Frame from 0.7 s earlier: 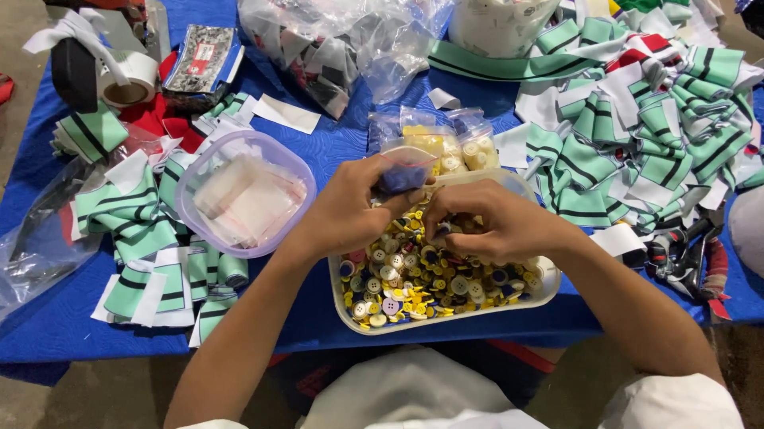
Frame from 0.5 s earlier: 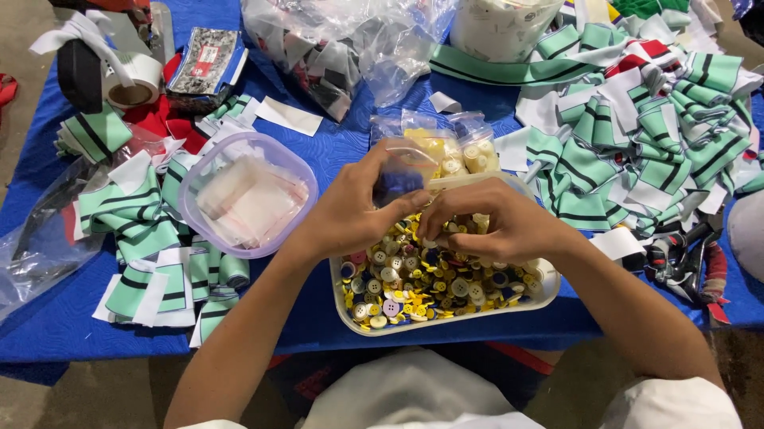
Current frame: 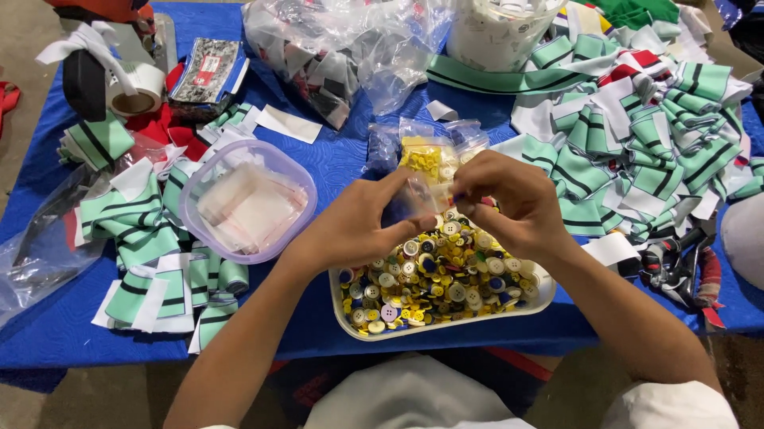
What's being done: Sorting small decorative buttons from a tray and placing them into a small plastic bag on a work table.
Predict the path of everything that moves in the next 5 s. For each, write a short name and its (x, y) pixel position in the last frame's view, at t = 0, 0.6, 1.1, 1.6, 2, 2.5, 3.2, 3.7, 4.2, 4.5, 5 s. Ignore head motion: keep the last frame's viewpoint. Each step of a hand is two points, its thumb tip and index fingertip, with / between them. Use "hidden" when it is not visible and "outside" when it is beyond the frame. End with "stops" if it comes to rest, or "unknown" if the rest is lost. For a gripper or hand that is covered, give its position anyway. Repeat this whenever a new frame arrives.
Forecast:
small clear plastic bag of blue buttons: (408, 200) (411, 206) (407, 189) (407, 180) (406, 181) (401, 191) (409, 210) (398, 186) (400, 191) (401, 193) (410, 212)
small blue button: (460, 198) (437, 199) hidden hidden hidden hidden hidden hidden hidden hidden hidden
left hand: (434, 225)/(431, 197) (432, 234)/(428, 214) (428, 216)/(425, 176) (429, 208)/(419, 172) (426, 200)/(425, 169) (424, 212)/(428, 171) (430, 238)/(431, 216) (423, 199)/(417, 192) (427, 207)/(423, 196) (426, 210)/(423, 199) (434, 236)/(434, 218)
right hand: (461, 205)/(452, 192) (445, 208)/(436, 197) (470, 184)/(455, 169) (446, 258)/(430, 254) (435, 265)/(425, 264) (448, 238)/(431, 244) (456, 204)/(445, 194) (426, 266)/(423, 266) (423, 285)/(406, 286) (427, 275)/(422, 276) (445, 210)/(434, 206)

